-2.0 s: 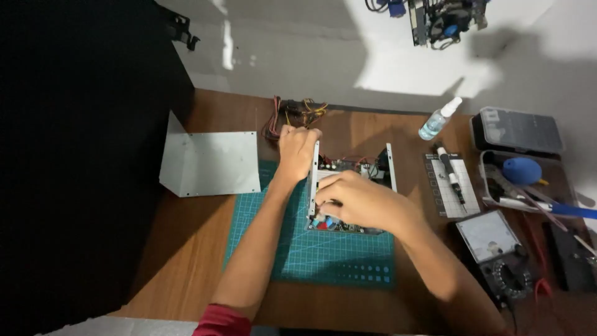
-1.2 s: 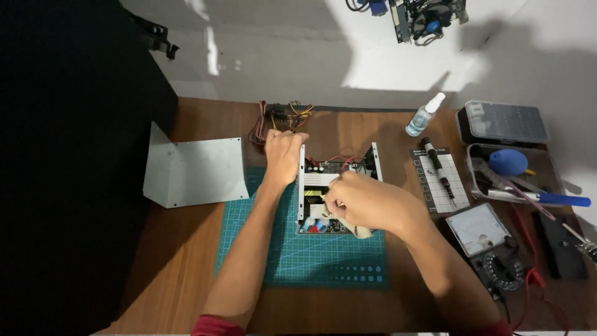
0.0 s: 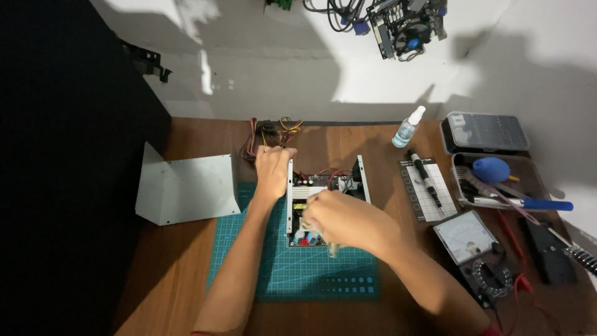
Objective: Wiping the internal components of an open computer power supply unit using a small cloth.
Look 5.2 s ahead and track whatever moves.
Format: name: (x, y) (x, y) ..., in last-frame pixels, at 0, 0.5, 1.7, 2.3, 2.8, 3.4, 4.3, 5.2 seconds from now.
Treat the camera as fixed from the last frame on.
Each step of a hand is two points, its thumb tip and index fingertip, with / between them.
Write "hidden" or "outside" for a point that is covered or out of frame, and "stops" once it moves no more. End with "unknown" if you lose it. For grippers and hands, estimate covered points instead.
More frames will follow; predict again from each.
small beige cloth: (326, 243) (343, 244) (320, 210) (322, 203) (311, 179) (314, 168) (302, 187) (302, 193)
right hand: (319, 229)/(323, 235) (325, 229)/(327, 234) (317, 186)/(322, 196) (315, 195)/(305, 197) (305, 188)/(318, 193) (315, 178)/(322, 191) (312, 190)/(306, 200) (315, 190)/(305, 199)

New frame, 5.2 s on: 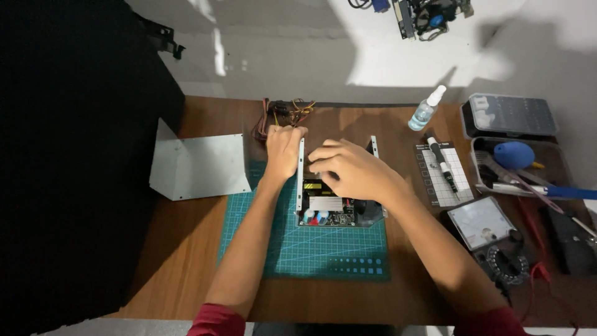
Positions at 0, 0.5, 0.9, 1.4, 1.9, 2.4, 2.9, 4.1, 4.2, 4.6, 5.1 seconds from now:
small beige cloth: (312, 171) (310, 164) (310, 167) (313, 171) (312, 165) (312, 165) (311, 165) hidden hidden hidden (329, 163)
left hand: (302, 130)/(306, 137) (301, 129)/(303, 142) stops
right hand: (326, 168)/(316, 178) (328, 168)/(320, 177) (329, 169)/(316, 180) (327, 170)/(319, 180) (329, 171)/(326, 183) (327, 171)/(332, 183) (329, 167)/(328, 180) (310, 158)/(329, 175) (312, 155)/(319, 169) (317, 163)/(319, 164) (318, 165)/(310, 166)

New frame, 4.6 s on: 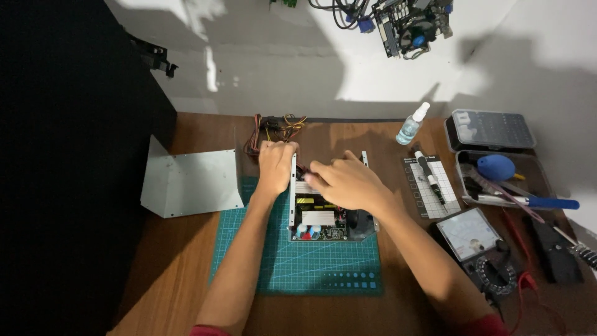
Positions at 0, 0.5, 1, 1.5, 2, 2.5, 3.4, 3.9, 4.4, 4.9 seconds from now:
small beige cloth: hidden (321, 178) (312, 186) (312, 181) (310, 184) (309, 183) (310, 184) (305, 183) stops
left hand: (292, 142)/(296, 162) (292, 143)/(297, 161) (292, 144)/(296, 161) (292, 144)/(295, 161) (292, 143)/(295, 162) (293, 142)/(294, 164) (293, 147)/(300, 154) (294, 148)/(299, 151) stops
right hand: (310, 178)/(312, 179) (311, 181)/(303, 181) (313, 192)/(303, 185) (311, 190)/(305, 193) (311, 192)/(307, 193) (310, 196)/(305, 195) (310, 194)/(313, 198) (313, 188)/(308, 193) (310, 190)/(307, 194) (310, 192)/(305, 195)

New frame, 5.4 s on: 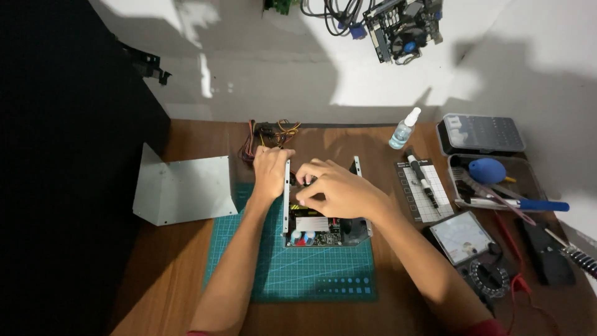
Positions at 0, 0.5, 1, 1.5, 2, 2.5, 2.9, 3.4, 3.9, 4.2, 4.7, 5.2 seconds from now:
right hand: (305, 200)/(306, 210) (302, 199)/(299, 203) (304, 192)/(305, 198) (303, 197)/(302, 200) (301, 194)/(298, 198) (299, 194)/(302, 199) (305, 193)/(304, 199) (305, 196)/(307, 202) (303, 192)/(305, 196) (297, 185)/(312, 196) (309, 187)/(309, 192) (305, 202)/(300, 198)

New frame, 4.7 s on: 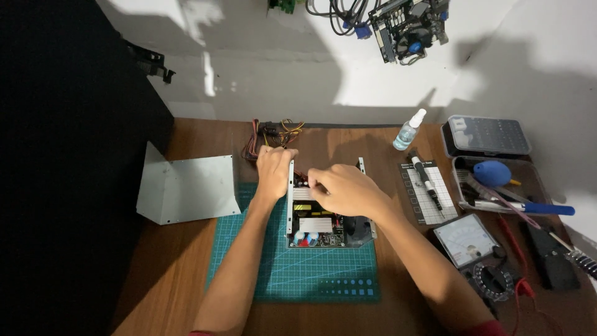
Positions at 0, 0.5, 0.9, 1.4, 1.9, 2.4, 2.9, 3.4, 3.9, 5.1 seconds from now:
right hand: (314, 189)/(313, 193) (310, 203)/(305, 199) (305, 203)/(307, 206) (317, 197)/(309, 206) (321, 194)/(307, 198) (318, 195)/(309, 200) (307, 194)/(309, 193) (309, 201)/(302, 202) (311, 190)/(296, 181) (317, 190)/(312, 200)

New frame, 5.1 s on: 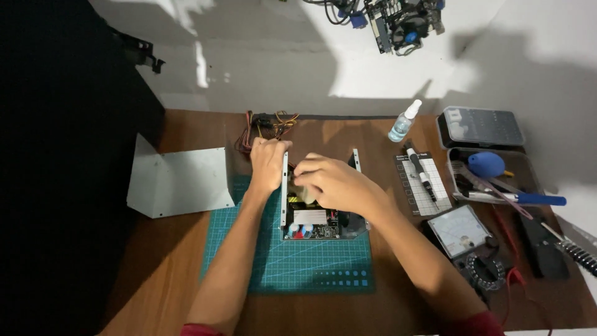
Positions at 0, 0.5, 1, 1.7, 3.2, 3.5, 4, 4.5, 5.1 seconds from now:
small beige cloth: (306, 191) (302, 196) stops
right hand: (311, 182)/(306, 192) (303, 186)/(306, 195) (303, 184)/(309, 191) (300, 194)/(301, 198) (303, 192)/(296, 192) (304, 190)/(299, 194) (298, 195)/(299, 200) (296, 195)/(298, 199) (296, 189)/(299, 193)

